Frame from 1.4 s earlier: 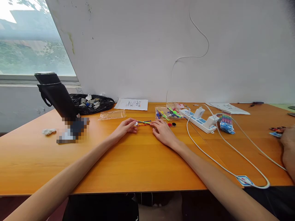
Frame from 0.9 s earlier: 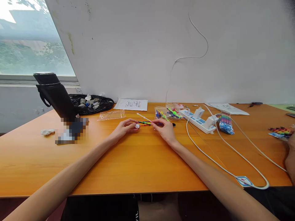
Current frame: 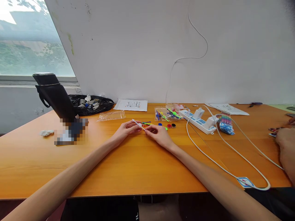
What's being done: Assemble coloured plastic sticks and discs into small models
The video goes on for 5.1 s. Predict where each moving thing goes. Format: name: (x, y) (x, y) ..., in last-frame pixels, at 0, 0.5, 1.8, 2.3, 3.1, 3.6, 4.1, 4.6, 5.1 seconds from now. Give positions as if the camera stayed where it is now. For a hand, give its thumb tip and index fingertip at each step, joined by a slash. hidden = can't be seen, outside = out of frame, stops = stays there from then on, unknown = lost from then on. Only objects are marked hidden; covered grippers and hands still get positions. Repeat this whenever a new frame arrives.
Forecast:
white plastic disc: (140, 125) (140, 127) (138, 126) (129, 123) hidden hidden (107, 127) stops
white plastic stick: (139, 125) (139, 128) (138, 127) (129, 123) (109, 126) (109, 124) (107, 124) (105, 126) (105, 126)
left hand: (139, 126)/(141, 123) (141, 128)/(143, 123) (140, 126)/(141, 125) (133, 122)/(132, 126) (110, 126)/(107, 128) (107, 126)/(104, 127) (109, 120)/(104, 123) (134, 129)/(131, 133) (134, 129)/(131, 132)
right hand: (146, 131)/(144, 132) (145, 134)/(144, 135) (143, 136)/(143, 139) (143, 136)/(143, 139) (143, 137)/(142, 140) (143, 138)/(143, 140) (143, 138)/(143, 140) (146, 134)/(146, 136) (150, 131)/(149, 133)

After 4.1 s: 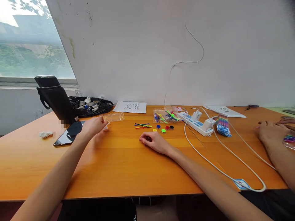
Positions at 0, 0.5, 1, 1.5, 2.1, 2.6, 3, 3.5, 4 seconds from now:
yellow plastic disc: (155, 130) (155, 130) (155, 131) (154, 131) (141, 134) (142, 136) stops
left hand: (108, 122)/(103, 125) (132, 131)/(130, 134) (133, 131)/(129, 134) (133, 130)/(130, 134) (142, 135)/(143, 133) (143, 137)/(144, 135) stops
right hand: (142, 140)/(141, 142) (144, 136)/(144, 138) (148, 133)/(147, 134) (153, 131)/(152, 130) (142, 137)/(140, 134) (151, 132)/(149, 131) stops

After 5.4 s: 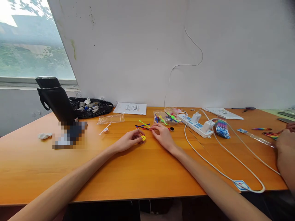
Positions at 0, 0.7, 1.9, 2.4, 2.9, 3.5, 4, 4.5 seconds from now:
yellow plastic disc: (143, 138) (138, 130) (130, 123) (132, 125) (136, 129) (142, 129) (140, 126) (141, 127)
yellow plastic stick: hidden hidden hidden (143, 128) (146, 127) (149, 125) (147, 118) (140, 126)
green plastic stick: (145, 125) (141, 128) (143, 129) (143, 131) stops
left hand: (144, 138)/(145, 137) (138, 130)/(141, 128) (131, 124)/(132, 122) (134, 126)/(134, 123) (138, 130)/(139, 127) (144, 130)/(146, 128) (141, 127)/(142, 124) (141, 128)/(142, 125)
right hand: (153, 130)/(149, 130) (148, 132)/(147, 131) (149, 132)/(149, 133) (152, 127)/(150, 128) (151, 127)/(149, 128) (155, 126)/(154, 126) (153, 122)/(155, 123) (146, 129)/(146, 129)

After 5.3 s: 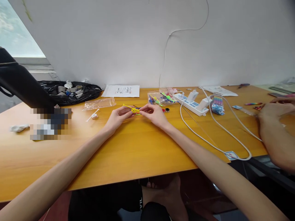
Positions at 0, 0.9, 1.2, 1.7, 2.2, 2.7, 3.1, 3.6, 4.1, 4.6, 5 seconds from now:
yellow plastic disc: (134, 110) (133, 113) (134, 113) (137, 117) (134, 115) (120, 109) (115, 109) (110, 110) (105, 111) stops
yellow plastic stick: (132, 109) (132, 113) (135, 113) (137, 118) (133, 115) (120, 106) (107, 107) (106, 108) (104, 111) stops
black plastic stick: (138, 108) (138, 108) (138, 108) (138, 108) (138, 108) (138, 108) (138, 108) (138, 108) (138, 108) (137, 108) (132, 110)
left hand: (135, 112)/(136, 109) (135, 113)/(134, 110) (137, 115)/(137, 111) (140, 120)/(140, 116) (136, 116)/(137, 113) (122, 110)/(122, 108) (108, 111)/(106, 111) (107, 110)/(106, 110) (126, 114)/(131, 115) (127, 115)/(132, 117) (126, 110)/(128, 108)
right hand: (141, 112)/(140, 112) (140, 116)/(138, 115) (140, 112)/(139, 112) (140, 112)/(138, 110) (141, 111)/(140, 106) (140, 111)/(138, 110) (138, 119)/(135, 120) (139, 119)/(136, 119) (148, 112)/(145, 112) (147, 112)/(143, 112) (146, 110)/(140, 112)

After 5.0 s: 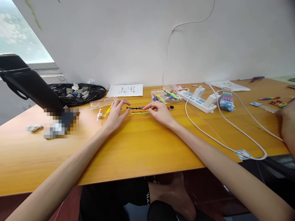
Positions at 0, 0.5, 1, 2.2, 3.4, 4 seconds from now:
black plastic stick: (135, 108) (140, 111) (140, 111) (145, 107) (139, 114) (140, 116)
black plastic disc: (171, 107) (171, 107) (171, 107) (139, 127) (139, 114) (140, 116)
left hand: (129, 109)/(131, 106) (133, 111)/(134, 113) (133, 111)/(134, 113) (141, 120)/(142, 117) (140, 117)/(142, 110) (140, 117)/(145, 114)
right hand: (149, 108)/(144, 110) (165, 100)/(160, 100) (171, 104)/(168, 105) (144, 106)/(143, 109) (140, 116)/(142, 111) (139, 117)/(134, 113)

